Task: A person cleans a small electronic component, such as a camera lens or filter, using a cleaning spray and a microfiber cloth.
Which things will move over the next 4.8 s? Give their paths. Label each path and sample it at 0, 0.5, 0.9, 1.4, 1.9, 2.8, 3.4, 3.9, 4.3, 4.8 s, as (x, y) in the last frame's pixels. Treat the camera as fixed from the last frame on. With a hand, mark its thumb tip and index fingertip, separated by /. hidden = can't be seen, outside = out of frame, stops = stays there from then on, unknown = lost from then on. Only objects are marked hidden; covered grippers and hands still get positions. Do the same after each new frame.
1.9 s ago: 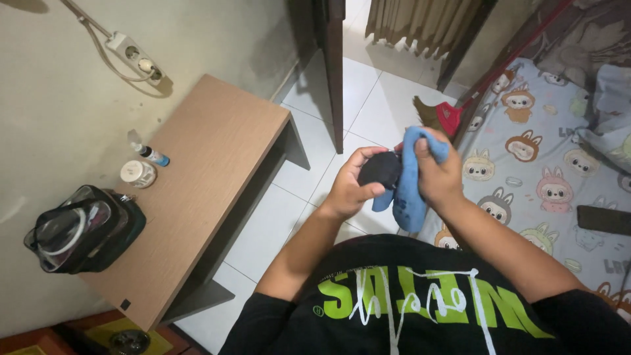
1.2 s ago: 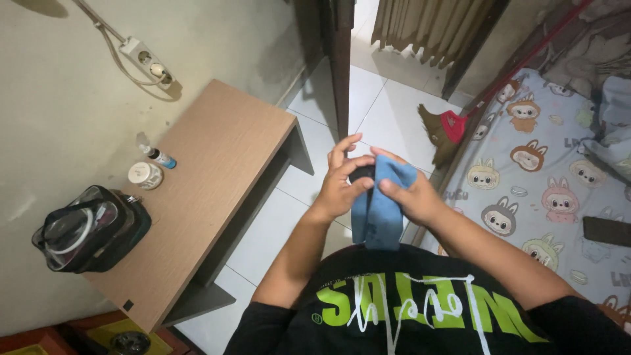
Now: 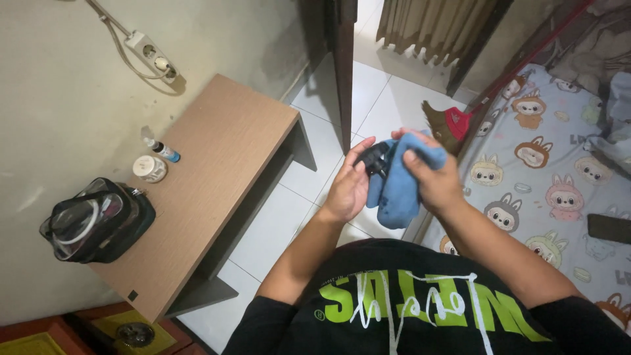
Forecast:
black faceted spray bottle: (375, 159) (378, 170) (366, 168) (369, 173) (370, 166) (371, 165) (368, 160) (364, 165) (367, 163) (370, 168)
blue microfiber cloth: (400, 181) (399, 187) (393, 191) (396, 196) (402, 188) (404, 192) (398, 191) (394, 191) (401, 185) (400, 190)
left hand: (365, 166)/(374, 139) (381, 183)/(380, 147) (380, 190)/(368, 151) (385, 187)/(377, 159) (384, 179)/(374, 152) (388, 185)/(372, 150) (378, 181)/(362, 146) (384, 185)/(371, 148) (374, 175)/(364, 146) (382, 179)/(384, 151)
right hand: (399, 152)/(401, 132) (399, 152)/(406, 133) (379, 174)/(384, 148) (385, 159)/(386, 147) (384, 172)/(387, 149) (389, 173)/(387, 155) (383, 168)/(387, 152) (377, 182)/(376, 156) (383, 177)/(388, 156) (384, 174)/(387, 154)

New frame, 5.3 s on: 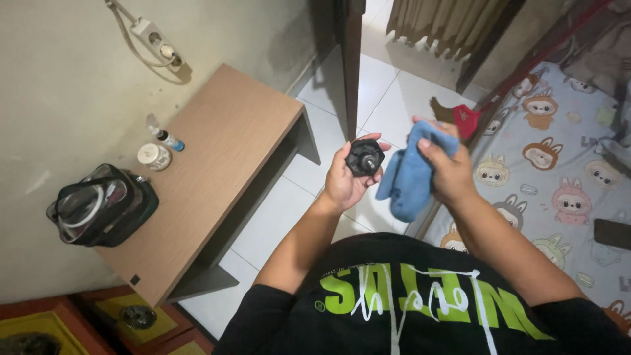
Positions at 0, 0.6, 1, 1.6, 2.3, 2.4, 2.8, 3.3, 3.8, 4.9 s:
black faceted spray bottle: (365, 158) (349, 142) (364, 151) (371, 153) (369, 163) (369, 167) (367, 167) (372, 171) (384, 166) (382, 166)
blue microfiber cloth: (413, 175) (390, 187) (389, 173) (408, 168) (398, 181) (398, 180) (396, 185) (402, 187) (416, 190) (405, 177)
left hand: (350, 144)/(378, 132) (329, 132)/(359, 119) (344, 138)/(373, 131) (380, 166)/(369, 134) (377, 181)/(380, 150) (383, 189)/(375, 142) (378, 190)/(374, 148) (385, 196)/(378, 146) (390, 189)/(390, 144) (392, 191)/(383, 141)
right hand: (418, 139)/(420, 122) (377, 186)/(374, 172) (388, 174)/(376, 162) (397, 168)/(395, 148) (382, 182)/(380, 164) (382, 177)/(383, 158) (378, 184)/(378, 168) (384, 187)/(385, 170) (399, 195)/(399, 170) (394, 176)/(393, 152)

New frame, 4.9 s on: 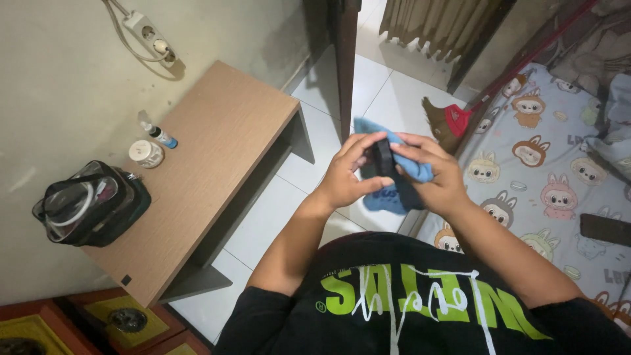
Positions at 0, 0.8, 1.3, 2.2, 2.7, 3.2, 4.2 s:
black faceted spray bottle: (382, 159) (372, 153) (380, 154) (394, 149) (386, 150) stops
blue microfiber cloth: (404, 170) (392, 188) (402, 156) (416, 153) (427, 157) (418, 166) (412, 149)
left hand: (391, 184)/(383, 134) (380, 170)/(376, 130) (385, 181)/(379, 131) (395, 174)/(392, 127) stops
right hand: (394, 169)/(393, 145) (402, 153)/(384, 155) (393, 163)/(393, 149) (405, 159)/(409, 147) (454, 133)/(453, 128) (436, 139)/(438, 130) (400, 159)/(420, 130)

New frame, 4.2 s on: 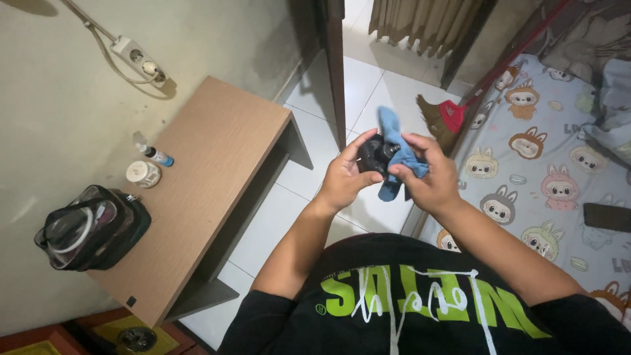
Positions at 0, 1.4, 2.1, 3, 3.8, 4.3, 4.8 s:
black faceted spray bottle: (375, 155) (363, 148) (368, 150) (366, 149) (367, 151) (363, 165) (367, 153)
blue microfiber cloth: (401, 155) (391, 183) (388, 176) (389, 157) (397, 148) (381, 187) (383, 166)
left hand: (386, 179)/(374, 131) (348, 152)/(366, 123) (375, 176)/(368, 131) (368, 171)/(359, 129) (370, 174)/(363, 140) (364, 186)/(363, 135) (373, 178)/(362, 137)
right hand: (391, 166)/(408, 136) (401, 161)/(403, 148) (385, 176)/(380, 162) (383, 169)/(381, 161) (387, 174)/(387, 163) (383, 176)/(384, 165) (386, 170)/(383, 164)

